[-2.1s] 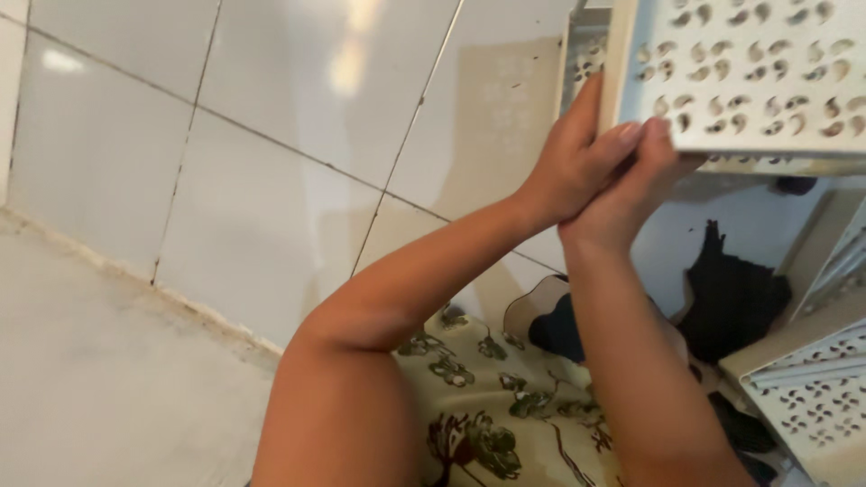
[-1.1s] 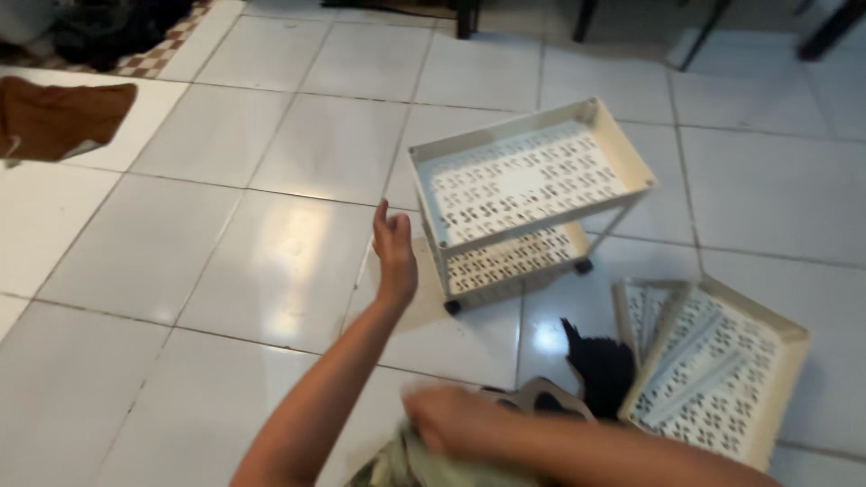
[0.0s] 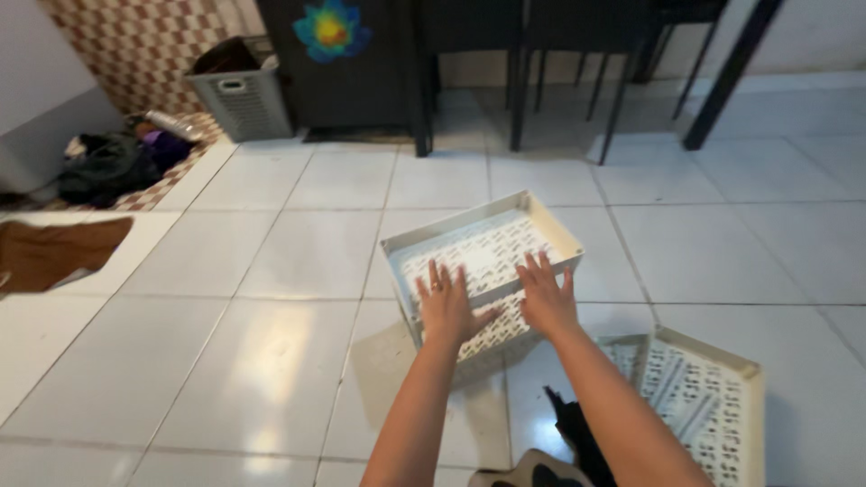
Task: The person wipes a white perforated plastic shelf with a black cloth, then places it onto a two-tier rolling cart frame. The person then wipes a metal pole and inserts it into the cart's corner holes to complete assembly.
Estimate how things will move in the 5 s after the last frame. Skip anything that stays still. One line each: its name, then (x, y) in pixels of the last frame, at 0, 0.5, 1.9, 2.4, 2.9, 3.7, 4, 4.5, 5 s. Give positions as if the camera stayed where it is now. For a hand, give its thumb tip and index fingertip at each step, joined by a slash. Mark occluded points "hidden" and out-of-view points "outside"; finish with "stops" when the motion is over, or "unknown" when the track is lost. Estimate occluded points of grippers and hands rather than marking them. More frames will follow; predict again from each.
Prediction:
white two-tier rolling cart: (482, 273) (454, 314) (441, 314) (410, 346) (451, 310) (440, 309) (434, 308) (440, 314) (440, 314)
left hand: (497, 308)/(460, 265) (516, 352)/(488, 284) (444, 294)/(436, 279) (492, 310)/(461, 276) (477, 333)/(498, 321) (540, 346)/(507, 306) (522, 374)/(506, 304) (585, 349)/(579, 295) (600, 353)/(598, 314)
right hand: (524, 291)/(524, 259) (530, 254)/(550, 224) (493, 289)/(522, 274) (493, 367)/(505, 382) (540, 226)/(568, 195) (533, 229)/(533, 220) (502, 257)/(525, 228) (660, 401)/(677, 402) (667, 435)/(690, 457)

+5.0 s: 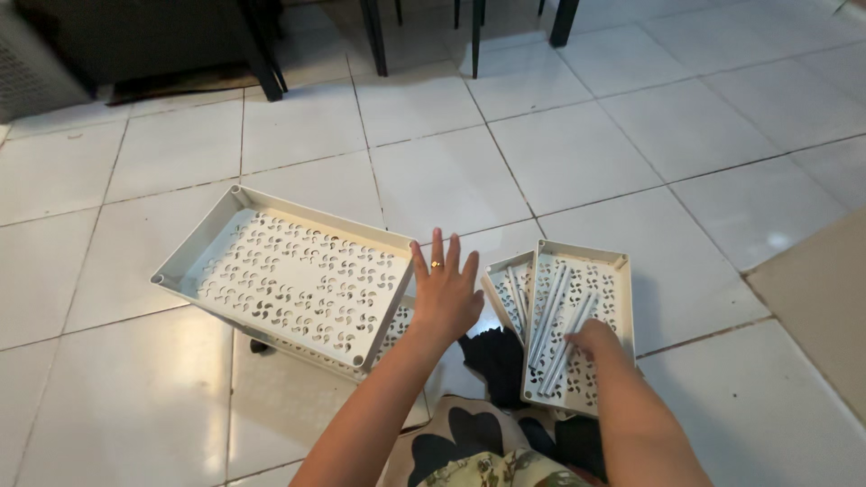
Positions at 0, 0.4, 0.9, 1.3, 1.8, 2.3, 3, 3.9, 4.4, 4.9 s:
white metal pole: (570, 342) (572, 331) (468, 270) (439, 263) (426, 229) (468, 215) (458, 237) (498, 261) (456, 246) (462, 242)
black cloth: (495, 363) (495, 363) (495, 363) (495, 363) (487, 363) (552, 155) (419, 237) (520, 180) (593, 123) (414, 263)
left hand: (480, 295)/(472, 254) (484, 283)/(474, 242) (459, 273)/(457, 265) (436, 250)/(440, 253) (421, 226)/(436, 218) (466, 243)/(459, 200) (449, 257)/(454, 251) (507, 276)/(498, 277) (453, 257)/(459, 233) (466, 258)/(474, 240)
right hand: (563, 336)/(583, 349) (564, 312)/(576, 330) (463, 261)/(454, 261) (455, 313)/(454, 320) (475, 336)/(480, 324) (613, 119)/(618, 109) (435, 179)/(491, 138) (587, 116)/(618, 105) (656, 93)/(700, 90) (450, 158)/(479, 142)

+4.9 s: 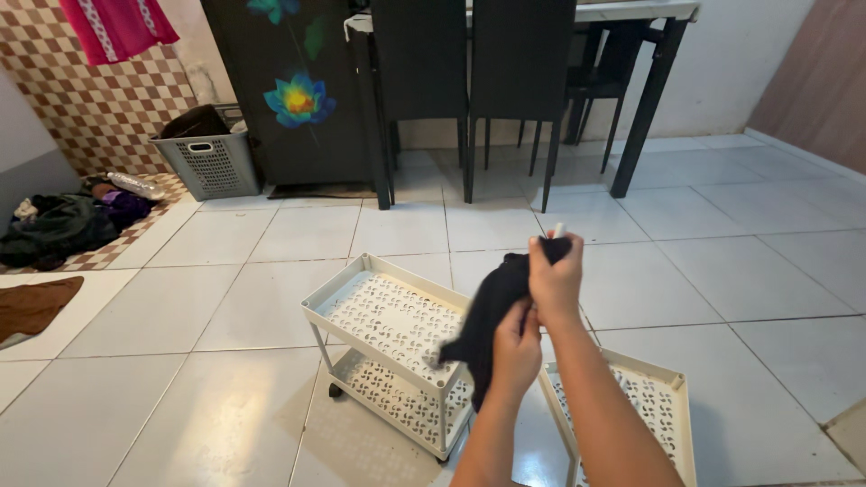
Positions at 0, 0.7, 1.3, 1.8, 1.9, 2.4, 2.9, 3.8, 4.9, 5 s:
white metal pole: (530, 308) (555, 327) (550, 307) (568, 315) (574, 321) (524, 294) (506, 303) (482, 299) (466, 297) (489, 300)
black cloth: (498, 308) (641, 254) (526, 273) (554, 278) (574, 270) (591, 241) (497, 314) (499, 324) (568, 289) (566, 270)
left hand: (537, 308)/(543, 298) (556, 327)/(561, 316) (552, 316)/(557, 299) (559, 322)/(573, 337) (562, 328)/(576, 346) (524, 299)/(534, 293) (506, 307)/(504, 314) (437, 288)/(439, 285) (466, 286)/(474, 273) (491, 295)/(484, 272)
right hand: (533, 239)/(553, 233) (695, 223)/(707, 229) (560, 215)/(567, 214) (596, 216)/(596, 221) (625, 211)/(626, 215) (630, 224)/(619, 201) (504, 283)/(521, 249) (490, 311)/(503, 280) (591, 260)/(607, 249) (589, 258)/(607, 240)

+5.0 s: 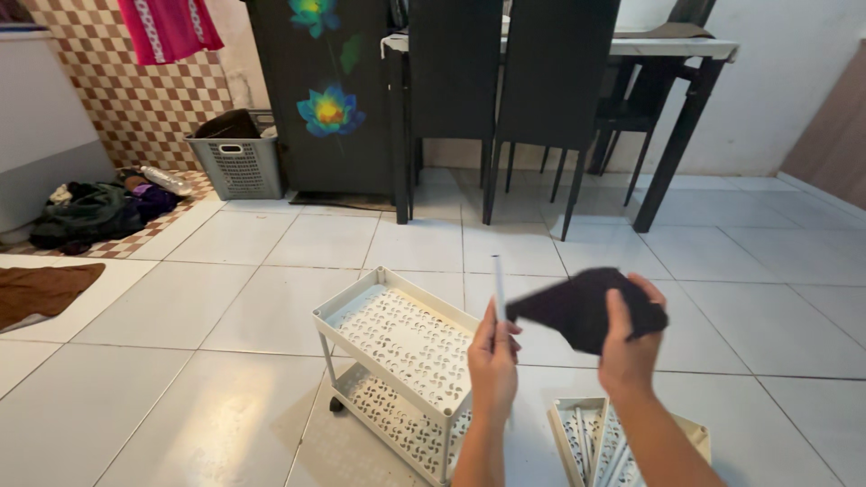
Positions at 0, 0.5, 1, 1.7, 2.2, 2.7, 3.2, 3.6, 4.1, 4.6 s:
white metal pole: (503, 331) (571, 357) (539, 348) (564, 363) (551, 351) (549, 356) (560, 386) (550, 360) (552, 373) (565, 375)
black cloth: (587, 308) (558, 327) (631, 311) (576, 310) (605, 314) (527, 348) (609, 321) (633, 329) (544, 345) (573, 343)
left hand: (505, 326)/(500, 302) (573, 356)/(571, 365) (541, 343)/(544, 340) (568, 360)/(567, 366) (555, 346)/(554, 338) (554, 354)/(557, 344) (583, 373)/(580, 368) (551, 349)/(566, 346) (555, 363)/(561, 377) (575, 364)/(579, 357)
right hand: (612, 297)/(631, 279) (603, 288)/(621, 270) (699, 277)/(686, 267) (615, 277)/(636, 258) (636, 300)/(635, 275) (561, 312)/(555, 325) (664, 287)/(645, 290) (680, 299)/(654, 293) (563, 307)/(563, 310) (634, 287)/(614, 299)

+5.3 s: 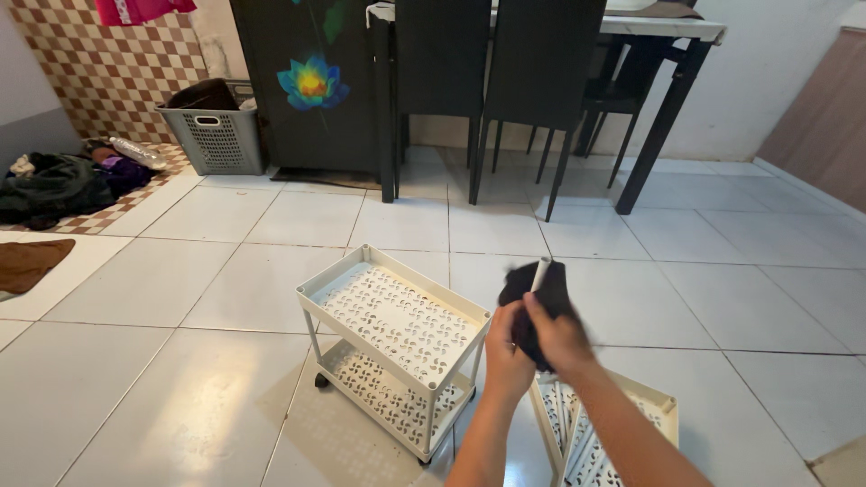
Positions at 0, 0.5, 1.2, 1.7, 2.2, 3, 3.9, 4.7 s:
white metal pole: (524, 318) (529, 324) (501, 323) (458, 339) (531, 337) (520, 326) (520, 337) (527, 332)
black cloth: (539, 308) (542, 327) (526, 352) (582, 352) (512, 328) (599, 320) (525, 328) (524, 355)
left hand: (531, 326)/(528, 305) (534, 315)/(531, 294) (444, 297)/(443, 288) (426, 292)/(428, 271) (532, 322)/(538, 315) (523, 323)/(524, 308) (517, 329)/(519, 318) (525, 322)/(522, 309)
right hand: (537, 292)/(535, 288) (514, 320)/(515, 309) (511, 334)/(515, 339) (591, 311)/(603, 306) (543, 297)/(544, 298) (637, 293)/(603, 286) (535, 317)/(533, 298) (519, 349)/(515, 321)

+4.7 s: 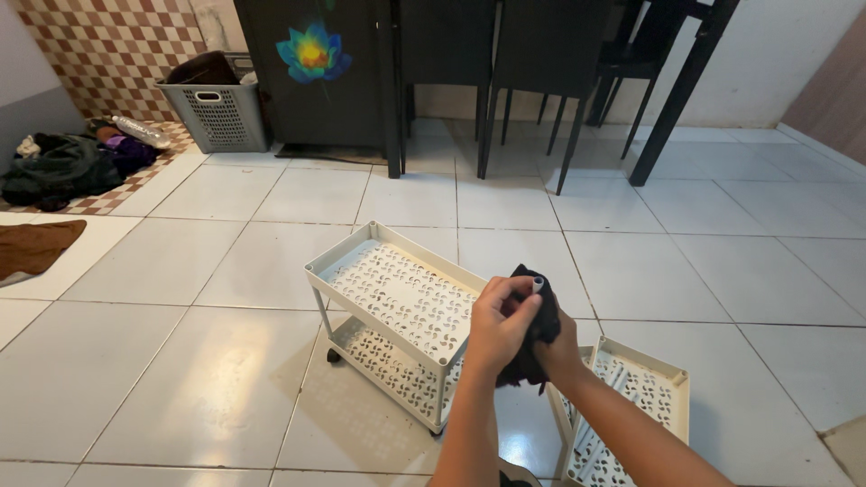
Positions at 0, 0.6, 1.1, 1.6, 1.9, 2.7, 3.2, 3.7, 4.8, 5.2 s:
white metal pole: (539, 308) (514, 313) (511, 308) (517, 306) (480, 287) (579, 319) (543, 300) (574, 295) (556, 307) (517, 312)
black cloth: (534, 331) (517, 352) (531, 365) (493, 369) (554, 368) (600, 291) (643, 310) (592, 271) (569, 329) (516, 356)
left hand: (537, 299)/(534, 285) (487, 278)/(481, 278) (457, 272)/(455, 275) (526, 291)/(536, 284) (493, 282)/(493, 272) (581, 321)/(582, 305) (546, 308)/(551, 283) (574, 319)/(576, 293) (548, 299)/(538, 282) (502, 284)/(502, 280)
right hand: (529, 325)/(526, 298) (513, 329)/(519, 312) (541, 332)/(542, 321) (522, 337)/(530, 310) (570, 333)/(571, 330) (610, 284)/(610, 268) (723, 262)/(711, 256) (604, 261)/(620, 244) (538, 300)/(548, 295) (507, 318)/(519, 310)

